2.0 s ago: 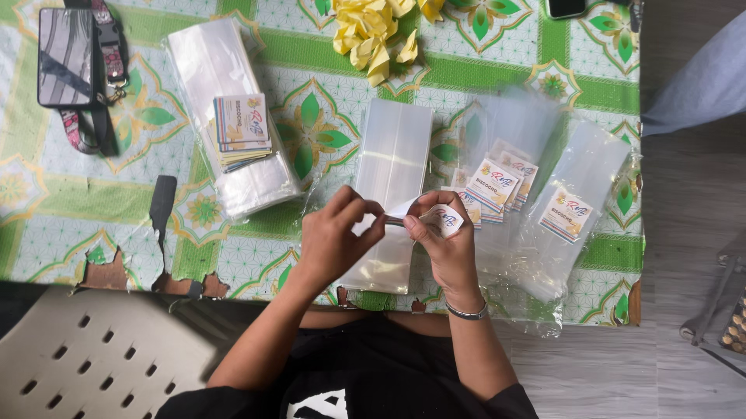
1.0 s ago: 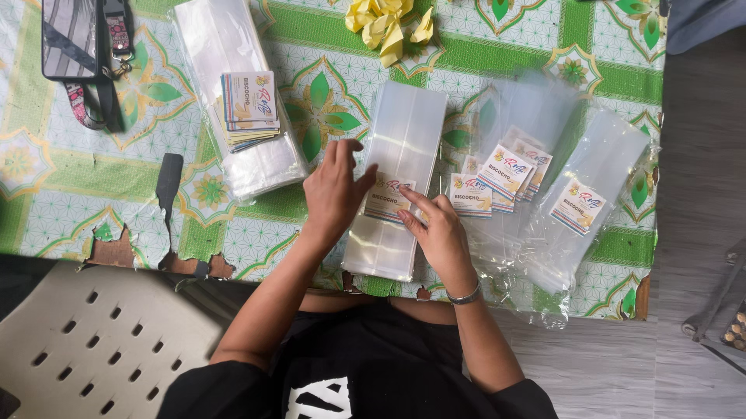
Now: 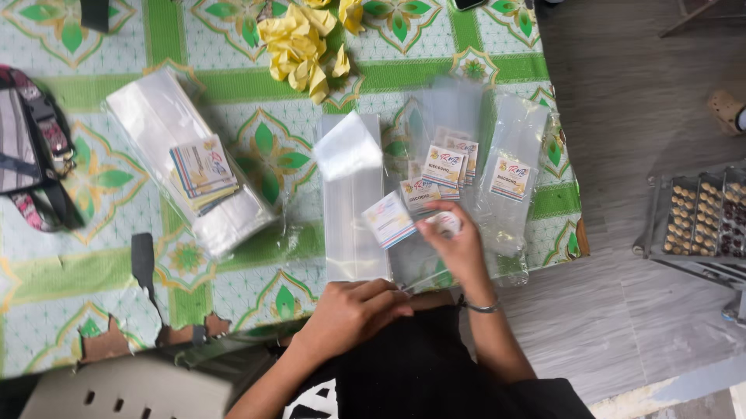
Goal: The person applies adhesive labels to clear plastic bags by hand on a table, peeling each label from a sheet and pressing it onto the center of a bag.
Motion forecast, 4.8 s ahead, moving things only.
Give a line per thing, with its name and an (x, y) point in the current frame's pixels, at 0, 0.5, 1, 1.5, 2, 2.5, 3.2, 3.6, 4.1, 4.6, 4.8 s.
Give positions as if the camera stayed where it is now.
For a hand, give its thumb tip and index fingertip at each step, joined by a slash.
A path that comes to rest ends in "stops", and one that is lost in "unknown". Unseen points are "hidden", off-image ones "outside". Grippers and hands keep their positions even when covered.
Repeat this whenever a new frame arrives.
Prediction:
curled bunch of sticker labels: (444, 223) (482, 257) (478, 272) (475, 285) (445, 306) (443, 286) (438, 250) (431, 229) (400, 240) (403, 229) (411, 212)
printed square label: (389, 220) (455, 162) stops
clear plastic bag: (379, 200) (457, 154) stops
crumpled yellow backing paper: hidden hidden hidden hidden hidden hidden hidden (277, 60) (283, 95) stops
left hand: (406, 311)/(399, 300) (315, 363)/(318, 359) (319, 334)/(312, 325) (297, 299)/(298, 302) (307, 341)/(310, 325) (306, 314)/(306, 306) (336, 85)/(350, 61) (365, 64)/(345, 2) (374, 244)/(373, 239) (381, 233)/(376, 230) (379, 227)/(378, 219)
right hand: (420, 223)/(425, 207) (464, 271)/(464, 257) (438, 319)/(434, 305) (460, 279)/(462, 277) (441, 307)/(431, 297) (442, 276)/(443, 269) (431, 240)/(426, 230) (409, 232)/(405, 214) (380, 247)/(376, 232) (386, 234)/(378, 222) (388, 215)/(385, 205)

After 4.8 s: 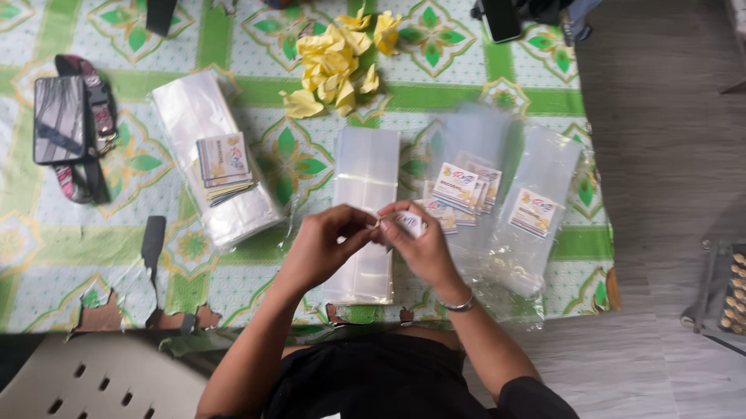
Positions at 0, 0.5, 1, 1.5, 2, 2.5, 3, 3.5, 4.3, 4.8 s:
curled bunch of sticker labels: (406, 223) (395, 220) (405, 224) (442, 218) (420, 238) (403, 248) (414, 256) (425, 264) (515, 225) (466, 233)
printed square label: hidden hidden (379, 210) (385, 216) (375, 223) (371, 232) (372, 229) (465, 198) stops
clear plastic bag: (364, 214) (364, 214) (364, 214) (364, 214) (364, 214) (364, 214) (364, 214) (364, 213) (468, 179) (468, 179)
bunch of yellow backing papers: hidden hidden (362, 200) (285, 235) hidden hidden hidden hidden hidden hidden
left hand: (370, 233)/(371, 226) (366, 230)/(361, 222) (372, 220)/(364, 213) (308, 212)/(296, 206) (353, 226)/(353, 223) (352, 234)/(347, 233) (361, 278)/(359, 252) (358, 290)/(361, 279) (355, 249)/(344, 230) (359, 238)/(332, 209)
right hand: (383, 225)/(382, 215) (374, 222)/(376, 211) (379, 220)/(392, 197) (414, 219)/(428, 205) (392, 231)/(405, 216) (380, 245)/(394, 236) (382, 248)/(382, 228) (400, 260)/(404, 241) (491, 214)/(515, 199) (382, 228)/(411, 187)

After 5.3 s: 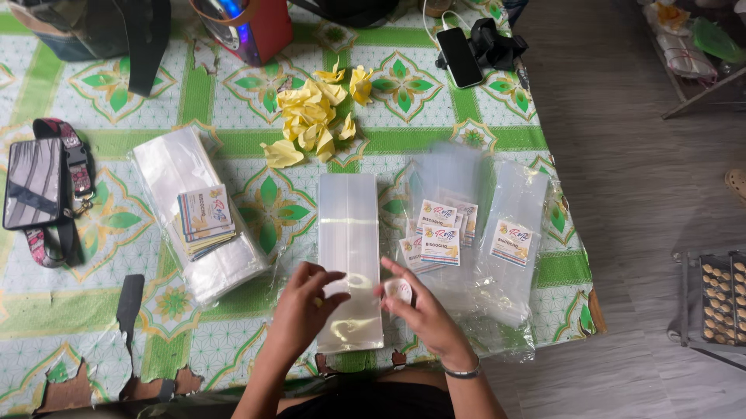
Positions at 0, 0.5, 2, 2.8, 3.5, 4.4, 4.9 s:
curled bunch of sticker labels: (397, 291) (395, 298) (383, 286) (381, 254) (393, 303) (411, 299) (395, 291)
printed square label: hidden hidden hidden hidden (359, 269) (359, 291) (355, 285)
bunch of yellow backing papers: (317, 301) hidden hidden hidden (343, 270) (312, 314) (316, 300)
left hand: (347, 298)/(343, 273) (366, 301)/(368, 295) (353, 297)/(349, 291) (344, 261)/(339, 253) (356, 302)/(349, 292) (342, 299)/(337, 290) (336, 286)/(331, 284)
right hand: (387, 299)/(384, 263) (373, 304)/(375, 273) (361, 293)/(361, 287) (362, 259)/(363, 242) (364, 293)/(374, 285) (382, 298)/(395, 278) (372, 289)/(389, 280)

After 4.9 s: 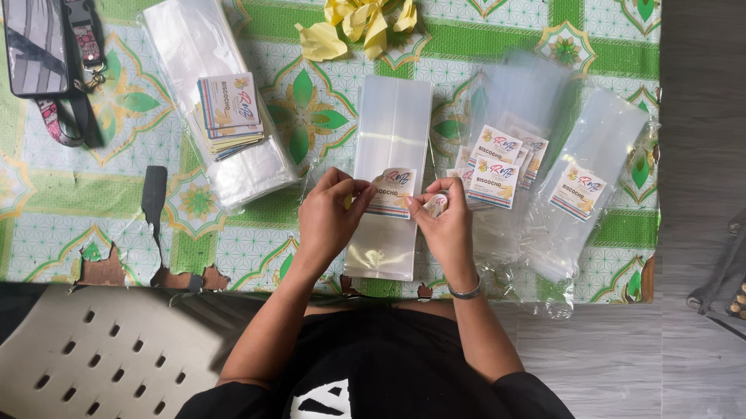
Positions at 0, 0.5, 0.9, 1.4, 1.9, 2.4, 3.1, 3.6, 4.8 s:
curled bunch of sticker labels: (435, 205) (440, 208) (445, 210) (451, 213) (534, 198) (452, 214) (417, 212) (423, 184) (439, 206)
printed square label: (392, 192) (388, 199) (399, 172) (388, 185) (488, 164) (493, 158) stops
clear plastic bag: (388, 177) (388, 177) (388, 177) (397, 162) (496, 149) (498, 139) stops
bunch of yellow backing papers: (347, 201) hidden hidden hidden hidden hidden hidden (348, 189) (397, 167)
left hand: (371, 190)/(366, 187) (373, 180)/(353, 164) (380, 270)/(387, 237) (383, 248)/(367, 235) (419, 274)/(431, 255) (404, 216)/(407, 200) (380, 224)/(378, 217) (391, 196)/(382, 188) (394, 200)/(388, 194)
right hand: (410, 198)/(430, 191) (403, 215)/(389, 192) (412, 187)/(411, 169) (420, 211)/(436, 185) (502, 191)/(522, 165) (420, 213)/(432, 176) (386, 219)/(398, 185) (400, 187)/(397, 177) (406, 191)/(425, 168)

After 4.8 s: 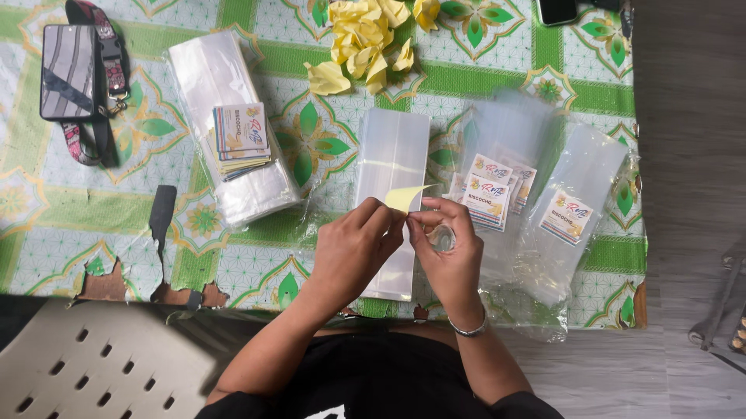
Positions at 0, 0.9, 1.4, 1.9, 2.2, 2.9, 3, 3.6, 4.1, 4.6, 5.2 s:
curled bunch of sticker labels: (441, 237) (453, 227) hidden hidden hidden (515, 243) hidden hidden hidden hidden hidden
printed square label: (416, 200) (403, 215) (393, 215) (390, 213) (389, 217) (487, 212) (490, 205) stops
clear plastic bag: (388, 201) (388, 201) (388, 201) (388, 201) (391, 202) (493, 195) (496, 186) stops
printed square label: hidden hidden hidden hidden hidden hidden hidden (416, 270) (414, 264) (420, 247) (418, 250)
bunch of yellow backing papers: (402, 200) hidden hidden hidden hidden hidden hidden hidden (355, 262) hidden hidden
left hand: (398, 231)/(394, 225) (383, 221)/(376, 218) (374, 222)/(354, 214) (381, 302)/(384, 281) (372, 291)/(382, 282) (409, 301)/(410, 279) (403, 300)/(408, 284) (405, 263)/(402, 252) (389, 268)/(390, 267) (396, 250)/(394, 243) (390, 252)/(391, 246)
right hand: (410, 222)/(428, 202) (424, 218)/(445, 199) (404, 228)/(416, 206) (400, 227)/(412, 202) (407, 235)/(419, 208) (483, 237)/(505, 210) (500, 237)/(543, 205) (405, 274)/(430, 219) (399, 267)/(395, 252) (407, 244)/(404, 235) (399, 246)/(402, 236)

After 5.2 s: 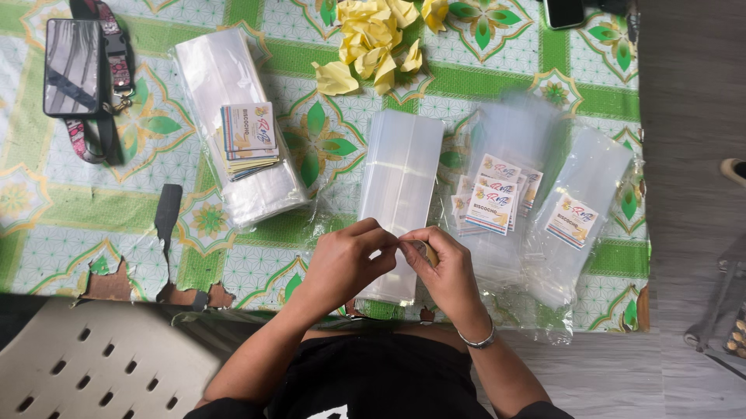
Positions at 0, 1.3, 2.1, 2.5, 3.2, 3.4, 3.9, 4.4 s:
printed square label: (420, 250) (423, 227) (392, 216) (393, 217) (391, 215) (402, 225) (496, 193) (499, 195)
clear plastic bag: (396, 206) (396, 206) (396, 206) (396, 206) (397, 202) (403, 205) (503, 176) (506, 179)
bunch of yellow backing papers: hidden (314, 268) (355, 214) hidden hidden hidden hidden hidden
left hand: (392, 252)/(393, 246) (287, 265)/(304, 245) (377, 211)/(368, 209) (382, 183)/(363, 164) (398, 281)/(382, 275) (416, 299)/(397, 286) (390, 265)/(394, 256) (236, 133)/(219, 126)
right hand: (400, 246)/(404, 236) (456, 234)/(447, 228) (403, 224)/(417, 227) (404, 230)/(414, 203) (416, 241)/(434, 208) (417, 250)/(428, 215) (506, 219)/(517, 199) (408, 348)/(392, 328)

